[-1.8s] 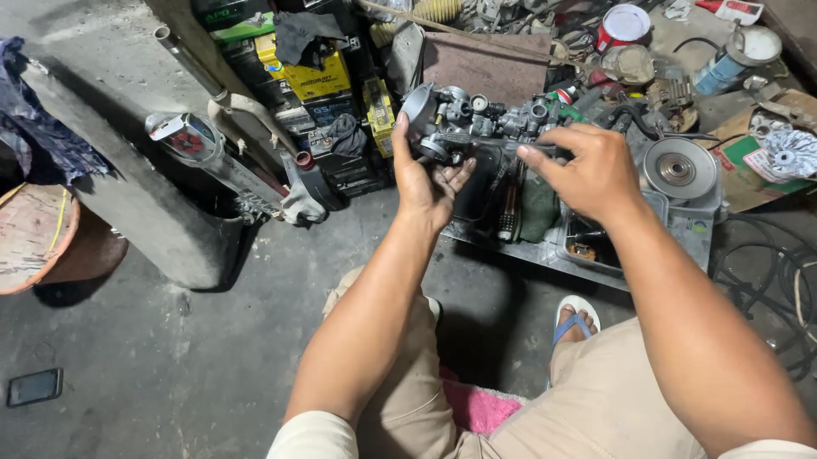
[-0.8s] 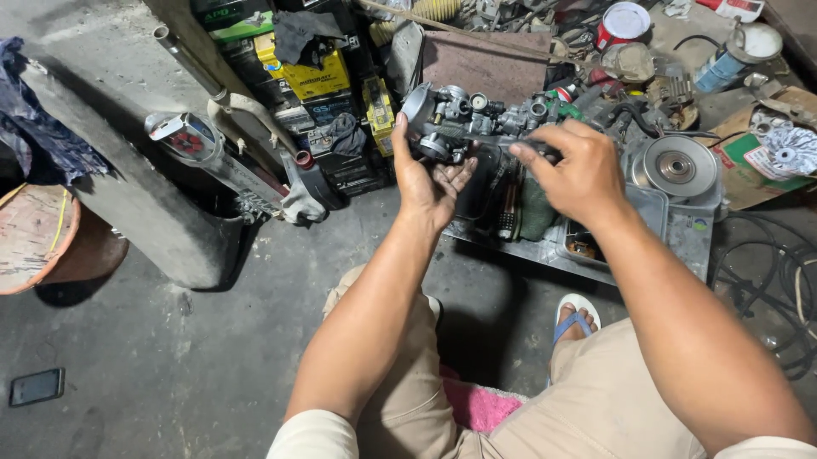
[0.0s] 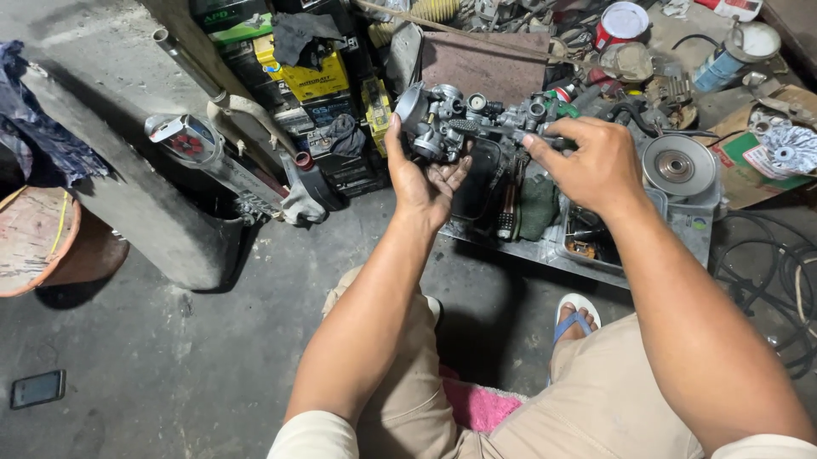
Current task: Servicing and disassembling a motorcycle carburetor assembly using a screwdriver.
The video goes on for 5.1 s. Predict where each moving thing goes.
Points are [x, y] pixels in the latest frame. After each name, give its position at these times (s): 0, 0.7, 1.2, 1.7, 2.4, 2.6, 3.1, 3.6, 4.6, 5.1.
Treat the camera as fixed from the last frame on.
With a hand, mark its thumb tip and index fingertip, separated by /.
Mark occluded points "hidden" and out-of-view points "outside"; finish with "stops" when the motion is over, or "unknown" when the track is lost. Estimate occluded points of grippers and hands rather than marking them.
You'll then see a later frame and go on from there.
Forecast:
silver metal carburetor body: [429, 125] [429, 125] [433, 127] [433, 128] [446, 128] [447, 128] [430, 124] stops
green-handled cleaning toothbrush: [513, 135] [505, 143] [492, 133] [487, 143] [498, 122] [497, 124] [514, 134] [504, 137] [503, 149] [507, 150]
right hand: [529, 142]/[548, 139] [524, 147]/[541, 150] [507, 147]/[525, 147] [505, 154]/[518, 159] [513, 135]/[526, 141] [512, 138]/[525, 144] [531, 139]/[547, 141] [521, 145]/[539, 139] [525, 151]/[539, 150] [530, 151]/[544, 152]

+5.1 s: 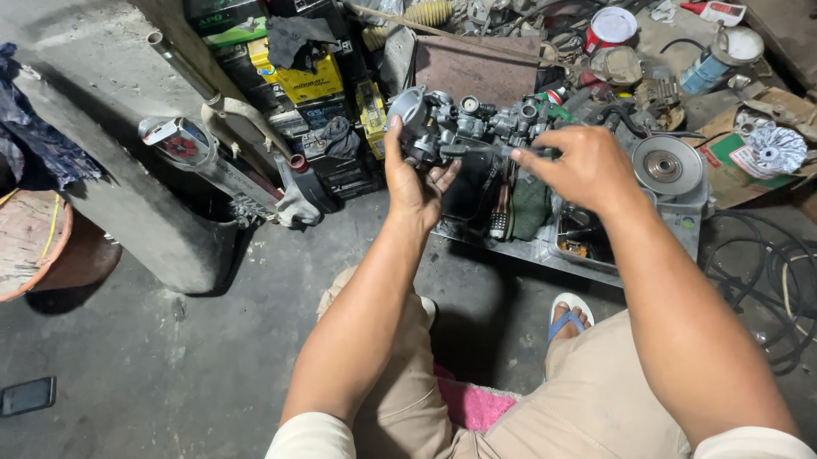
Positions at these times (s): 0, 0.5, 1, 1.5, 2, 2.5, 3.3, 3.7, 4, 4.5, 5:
silver metal carburetor body: [423, 128] [421, 125] [433, 127] [434, 129] [439, 129] [432, 130] stops
green-handled cleaning toothbrush: [499, 150] [515, 139] [511, 123] [515, 124] [515, 125] [530, 121] [517, 123] [514, 119] [521, 121] [523, 116] [517, 118]
left hand: [392, 109]/[437, 133] [388, 112]/[435, 134] [405, 112]/[445, 133] [404, 112]/[444, 136] [413, 113]/[447, 134] [395, 115]/[446, 135] [386, 116]/[439, 129] [393, 116]/[444, 130] [387, 118]/[440, 130] stops
right hand: [522, 151]/[536, 152] [536, 142]/[555, 137] [526, 132]/[546, 130] [532, 132]/[551, 132] [529, 134]/[549, 131] [546, 124]/[562, 128] [534, 131]/[554, 131] [531, 130]/[548, 132] [537, 127]/[557, 130] [541, 122]/[560, 127] [533, 126]/[554, 131]

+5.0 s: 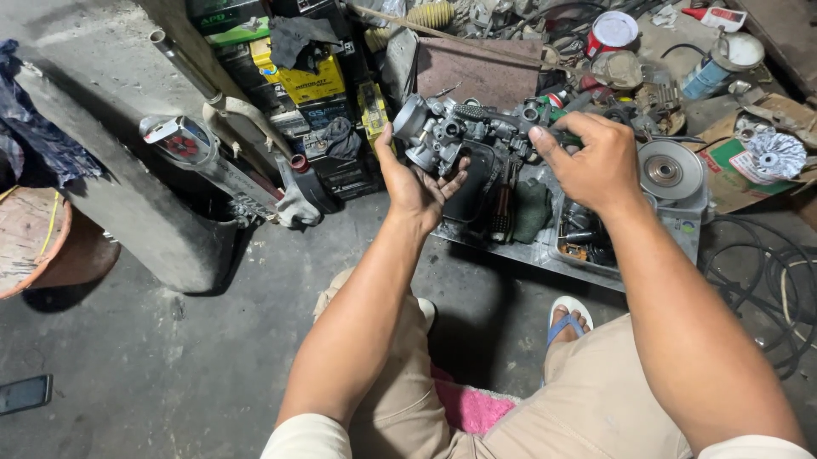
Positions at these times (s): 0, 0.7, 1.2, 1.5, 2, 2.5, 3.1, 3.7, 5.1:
green-handled cleaning toothbrush: [518, 121] [515, 121] [525, 127] [513, 129] [514, 131] [516, 125] [507, 116] [500, 121] [542, 128]
left hand: [384, 120]/[444, 133] [384, 121]/[444, 134] [380, 122]/[442, 136] [377, 121]/[441, 135] [377, 123]/[438, 137] [394, 120]/[448, 135] [418, 134]/[427, 138] [405, 123]/[415, 129] [404, 106]/[431, 127]
right hand: [534, 130]/[555, 134] [530, 130]/[554, 133] [538, 127]/[558, 133] [527, 134]/[550, 134] [527, 135]/[549, 135] [534, 131]/[556, 133] [520, 123]/[540, 122] [515, 125]/[529, 136] [549, 148]/[553, 144]

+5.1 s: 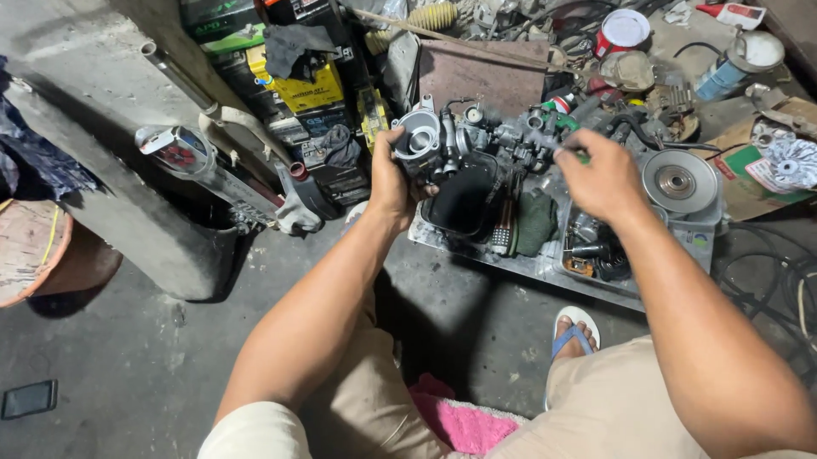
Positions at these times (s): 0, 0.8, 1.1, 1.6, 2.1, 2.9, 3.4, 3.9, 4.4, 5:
silver metal carburetor body: [425, 143] [427, 154] [424, 153] [426, 151] [426, 151] [440, 155] [449, 153] [448, 146] [446, 146] [457, 154]
green-handled cleaning toothbrush: [546, 144] [522, 145] [518, 149] [530, 142] [531, 137] [553, 110] [529, 141] [516, 146] [514, 150] [520, 141]
left hand: [400, 123]/[429, 143] [409, 129]/[426, 148] [404, 128]/[424, 145] [409, 127]/[429, 145] [406, 129]/[426, 148] [423, 136]/[434, 147] [431, 144]/[433, 148] [459, 143]/[418, 142] [457, 148]/[408, 142] [468, 150]/[436, 142]
right hand: [553, 165]/[557, 161] [536, 151]/[555, 167] [539, 155]/[555, 174] [542, 152]/[554, 173] [546, 146]/[560, 166] [569, 130]/[561, 159] [547, 154]/[561, 169] [537, 156]/[547, 170] [535, 159]/[547, 172] [537, 149]/[554, 162]

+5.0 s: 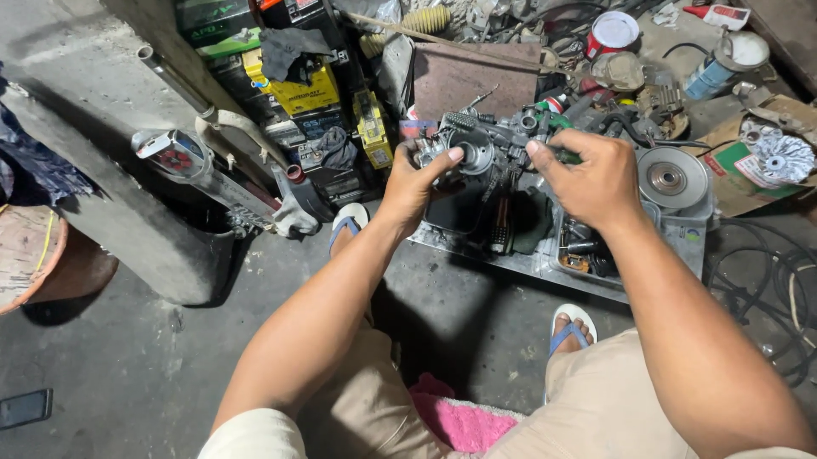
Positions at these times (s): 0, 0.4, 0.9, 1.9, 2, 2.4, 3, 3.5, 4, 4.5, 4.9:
silver metal carburetor body: [453, 152] [454, 147] [452, 154] [437, 142] [438, 143] [443, 146] [431, 141] [425, 139] [425, 142] [437, 144] [435, 144]
green-handled cleaning toothbrush: [514, 138] [516, 145] [507, 159] [532, 141] [530, 140] [517, 141] [529, 126] [534, 134] [515, 192] [517, 185] [548, 125]
left hand: [464, 147]/[432, 140] [462, 143]/[432, 141] [427, 126]/[438, 130] [422, 121]/[409, 132] [422, 123]/[409, 133] [439, 127]/[420, 135] [453, 139]/[399, 135] [447, 138]/[395, 134] [454, 141]/[400, 137] [430, 128]/[403, 142] [428, 125]/[409, 140]
right hand: [532, 146]/[548, 157] [532, 152]/[551, 158] [524, 164]/[542, 178] [547, 146]/[569, 155] [547, 146]/[567, 153] [534, 152]/[551, 162] [550, 136]/[560, 151] [557, 143]/[567, 155] [525, 200]/[532, 190] [529, 185]/[530, 188] [565, 145]/[567, 135]

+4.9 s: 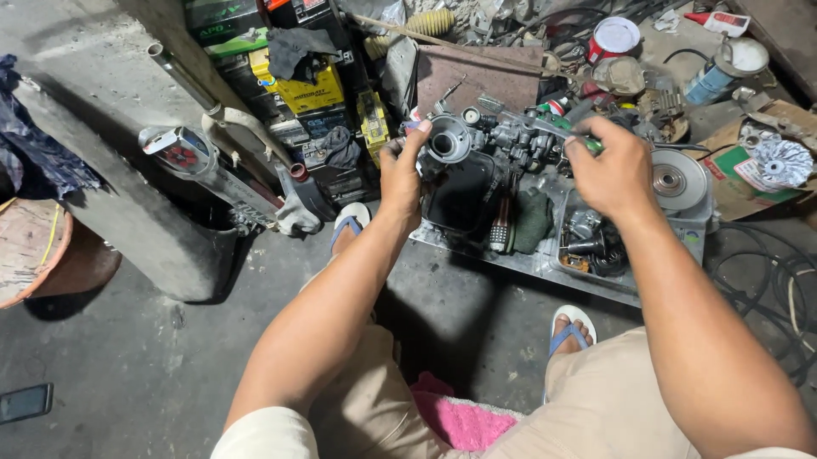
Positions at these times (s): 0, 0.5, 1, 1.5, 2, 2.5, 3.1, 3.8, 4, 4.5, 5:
silver metal carburetor body: [437, 143] [429, 143] [419, 136] [416, 136] [425, 134] [429, 141] [426, 141] [416, 127] [422, 129] [422, 143] [421, 144]
green-handled cleaning toothbrush: [548, 125] [519, 149] [511, 169] [507, 166] [522, 151] [502, 159] [507, 177] [498, 180] [513, 175] [523, 192] [506, 209]
left hand: [430, 124]/[411, 139] [440, 129]/[404, 134] [437, 126]/[386, 125] [436, 128]/[378, 123] [409, 117]/[397, 119] [410, 124]/[413, 124] [416, 132]/[386, 117] [429, 127]/[383, 124] [431, 128]/[390, 126] [427, 143]/[392, 140] [396, 126]/[416, 126]
right hand: [564, 144]/[566, 135] [538, 154]/[541, 151] [540, 174]/[526, 181] [530, 179]/[525, 177] [543, 161]/[545, 161] [523, 172]/[513, 162] [528, 186]/[524, 176] [518, 199]/[516, 190] [527, 195]/[525, 181] [539, 210]/[539, 202] [506, 227]/[504, 231]

